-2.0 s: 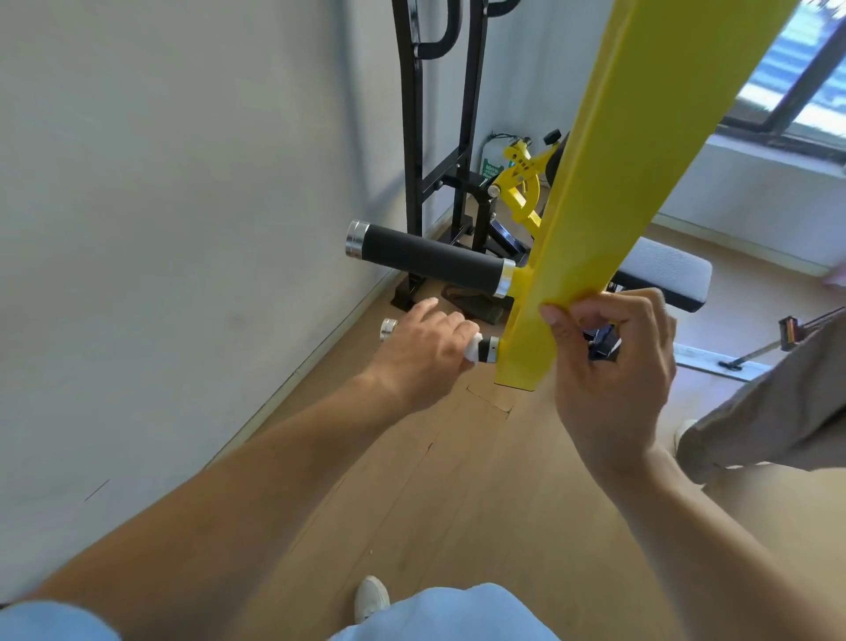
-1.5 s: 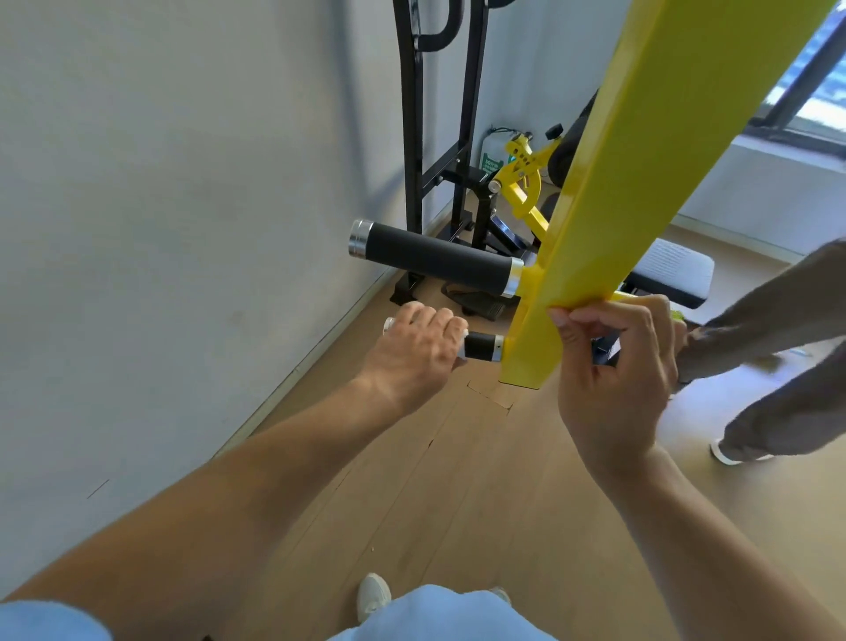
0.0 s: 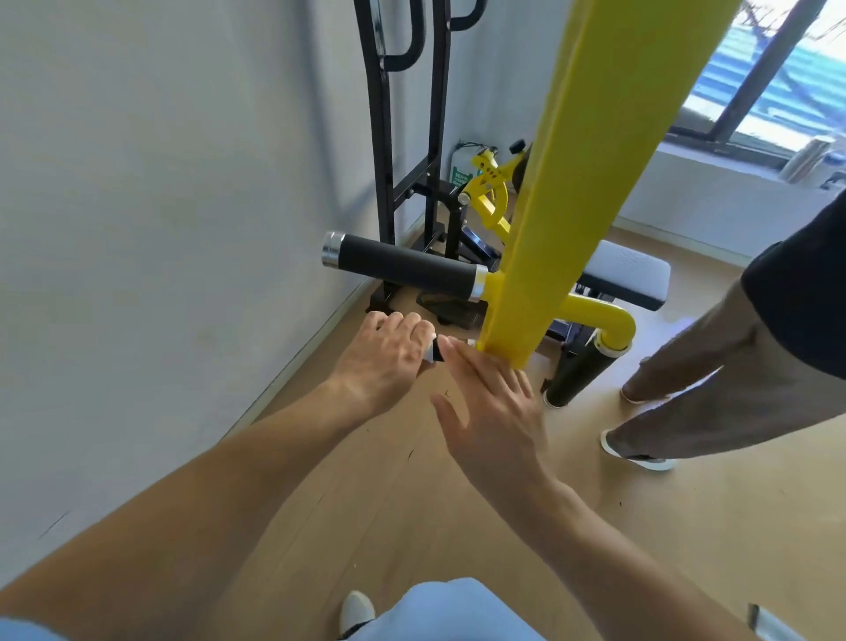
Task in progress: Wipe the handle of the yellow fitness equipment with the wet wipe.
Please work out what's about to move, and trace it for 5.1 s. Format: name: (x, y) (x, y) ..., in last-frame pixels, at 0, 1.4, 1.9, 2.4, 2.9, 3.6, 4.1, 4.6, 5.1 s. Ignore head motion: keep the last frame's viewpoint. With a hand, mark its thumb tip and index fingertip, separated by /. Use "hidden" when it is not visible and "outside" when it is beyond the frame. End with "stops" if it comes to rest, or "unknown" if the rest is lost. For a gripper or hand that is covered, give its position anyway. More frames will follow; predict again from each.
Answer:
white wet wipe: (430, 350) (403, 347) (393, 338) (404, 338) (411, 335) (457, 339) (431, 334) (402, 328) (369, 321)
left hand: (427, 353)/(427, 331) (408, 356)/(394, 332) (397, 346)/(386, 324) (408, 346)/(396, 321) (414, 344)/(402, 320) (454, 336)/(442, 324) (464, 336)/(463, 328) (465, 341)/(466, 331) (375, 322)/(387, 302)
right hand: (439, 398)/(452, 346) (474, 395)/(466, 352) (474, 383)/(466, 349) (483, 384)/(468, 342) (495, 380)/(482, 334) (485, 389)/(470, 350) (497, 389)/(477, 363) (498, 393)/(479, 369) (487, 389)/(471, 364)

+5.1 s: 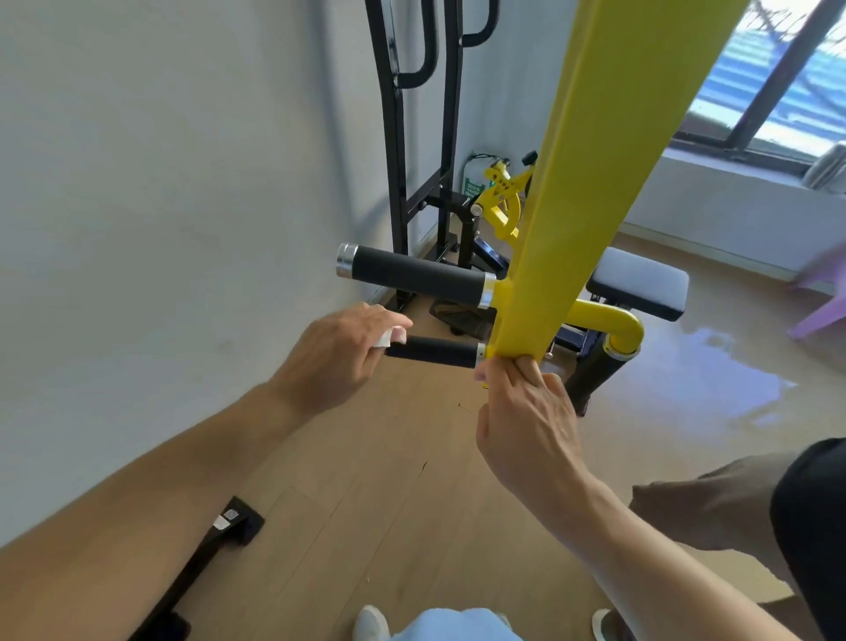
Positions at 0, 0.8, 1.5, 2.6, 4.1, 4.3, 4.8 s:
white wet wipe: (385, 338) (391, 266) (425, 287) (459, 283) (480, 296) (392, 281) (497, 299)
left hand: (391, 340)/(402, 320) (414, 273)/(398, 264) (434, 297)/(428, 268) (462, 293)/(441, 262) (462, 304)/(461, 268) (385, 296)/(376, 256) (473, 295)/(471, 269)
right hand: (502, 406)/(486, 381) (495, 406)/(486, 373) (497, 412)/(479, 383) (474, 403)/(471, 363) (471, 352)/(492, 350) (458, 355)/(481, 354) (474, 352)/(496, 347)

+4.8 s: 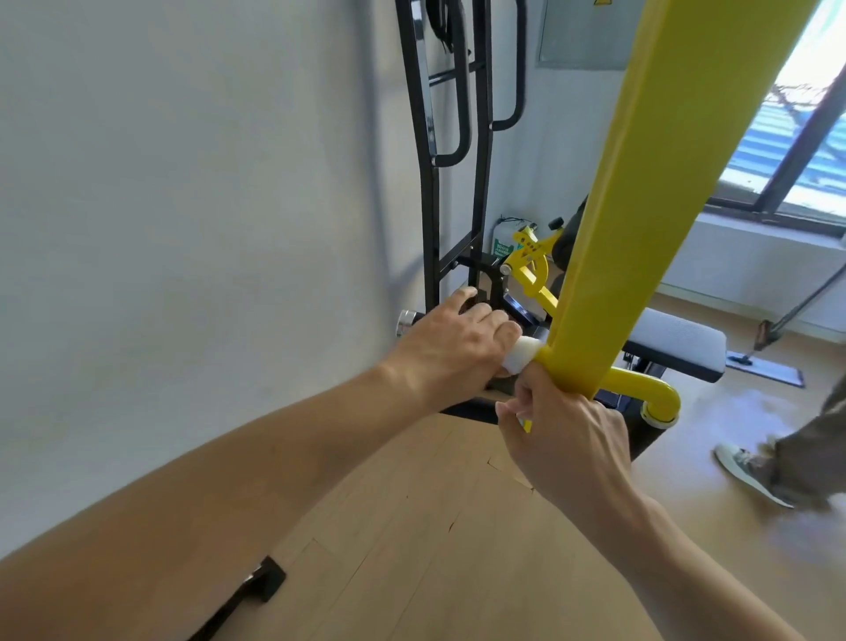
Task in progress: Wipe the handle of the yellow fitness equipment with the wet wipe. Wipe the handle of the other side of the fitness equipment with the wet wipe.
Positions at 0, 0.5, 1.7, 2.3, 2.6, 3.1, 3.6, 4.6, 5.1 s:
white wet wipe: (522, 354) (500, 347) (453, 336) (383, 321) (387, 403) outside hidden hidden hidden
left hand: (501, 350)/(499, 328) (485, 346)/(477, 323) (451, 345)/(437, 317) (383, 329)/(371, 319) (383, 401)/(381, 407) outside unknown
right hand: (502, 402)/(522, 397) (498, 404)/(520, 399) (483, 404)/(514, 395) (496, 406)/(513, 397) (487, 434)/(500, 423) outside outside unknown

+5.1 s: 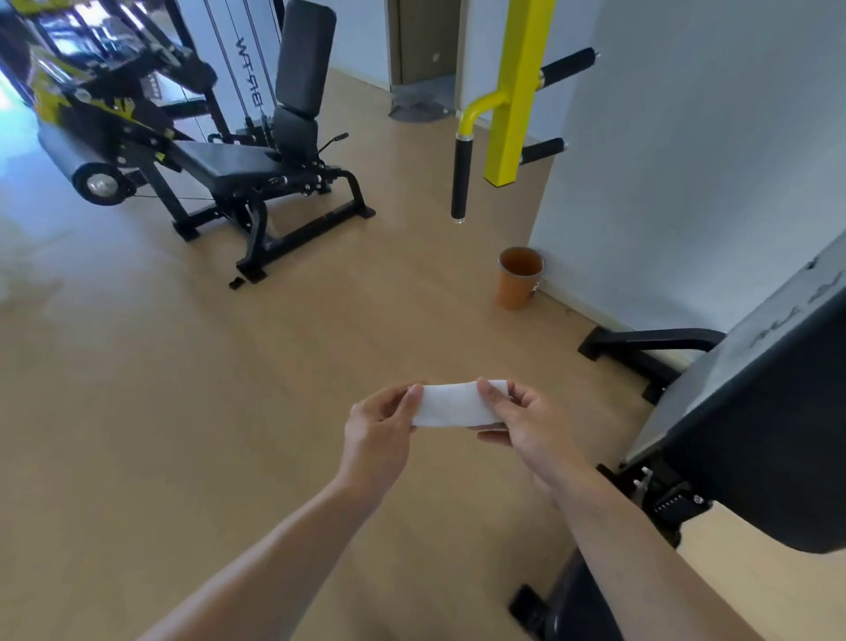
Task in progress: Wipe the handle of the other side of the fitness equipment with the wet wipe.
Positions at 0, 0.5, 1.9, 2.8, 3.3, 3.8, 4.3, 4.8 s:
white wet wipe: (457, 404) (455, 281) (450, 145) (458, 160) (455, 173) (457, 169) (463, 158) (466, 166)
left hand: (417, 386)/(433, 393) (431, 261)/(436, 270) (457, 128)/(466, 125) (461, 134)/(469, 126) stops
right hand: (478, 380)/(472, 392) (463, 271)/(461, 277) (452, 149)/(455, 156) (457, 155)/(462, 152) (452, 168)/(457, 166) (454, 161)/(460, 163) (461, 151)/(461, 152) (462, 159)/(466, 156)

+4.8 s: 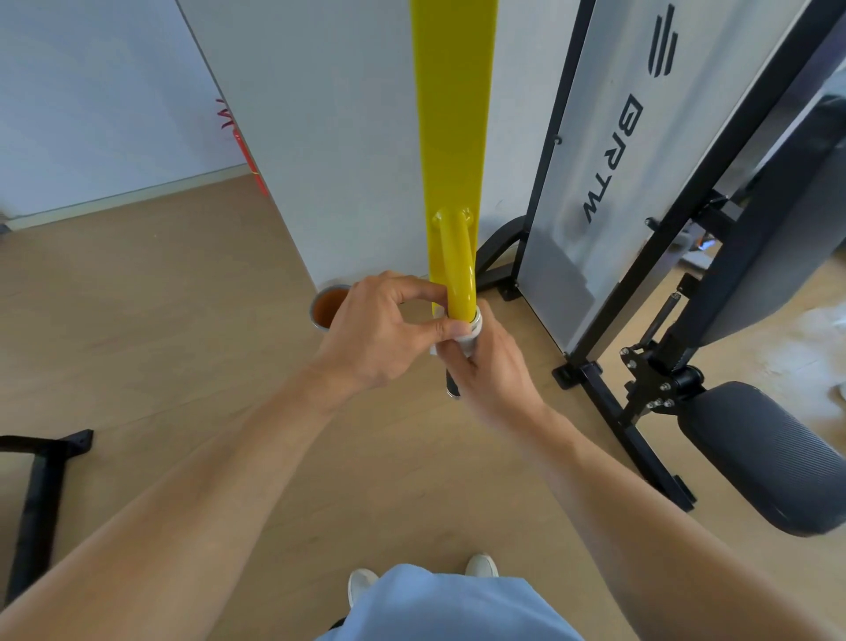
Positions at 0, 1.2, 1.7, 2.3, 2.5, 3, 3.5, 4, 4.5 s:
white wet wipe: (464, 341) (449, 376) (456, 350) (454, 359) (459, 368) (464, 354) (455, 375) (459, 387) (381, 339)
left hand: (472, 320)/(470, 300) (469, 319)/(466, 296) (469, 319)/(466, 296) (469, 322)/(466, 299) (467, 321)/(465, 298) (466, 319)/(461, 295) (469, 316)/(465, 295) (475, 318)/(469, 292) (379, 290)/(381, 272)
right hand: (438, 336)/(444, 329) (434, 376)/(438, 367) (433, 344)/(438, 337) (431, 355)/(440, 336) (435, 359)/(443, 343) (439, 342)/(447, 319) (433, 371)/(446, 360) (438, 385)/(454, 373) (357, 330)/(371, 344)

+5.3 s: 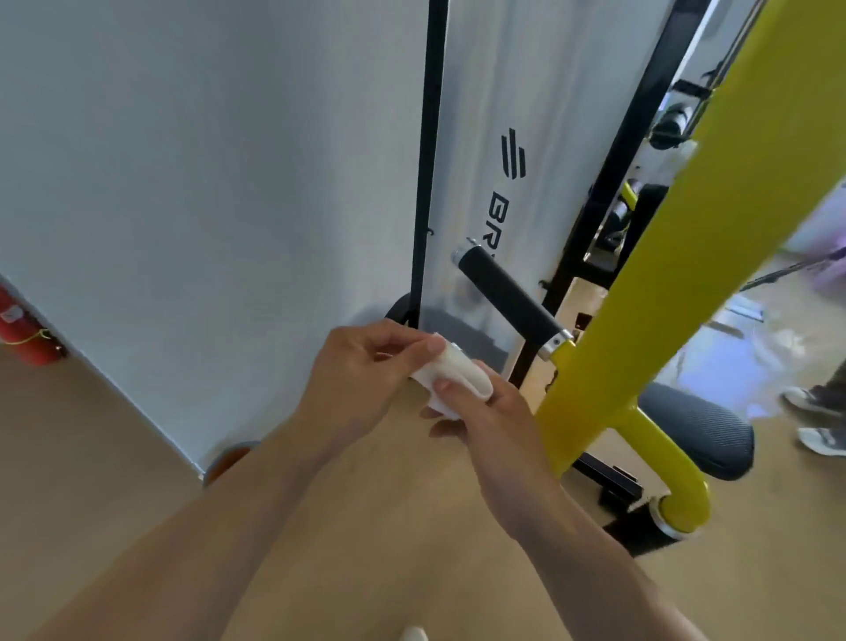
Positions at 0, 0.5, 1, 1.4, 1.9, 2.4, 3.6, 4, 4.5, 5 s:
white wet wipe: (453, 377) (484, 264) (489, 316) (461, 270) (472, 287) (503, 317) (487, 316) (475, 301) (488, 316) (466, 305)
left hand: (436, 342)/(440, 347) (488, 237)/(499, 226) (462, 259)/(484, 241) (448, 260)/(471, 250) (450, 251)/(472, 247) (454, 249)/(469, 247) (448, 258)/(463, 257) stops
right hand: (441, 375)/(431, 367) (470, 254)/(478, 268) (453, 330)/(529, 286) (439, 280)/(474, 269) (470, 296)/(502, 306) (520, 321)/(550, 334) (501, 324)/(535, 308) (460, 307)/(507, 311) (499, 307)/(517, 323) (462, 275)/(486, 293)

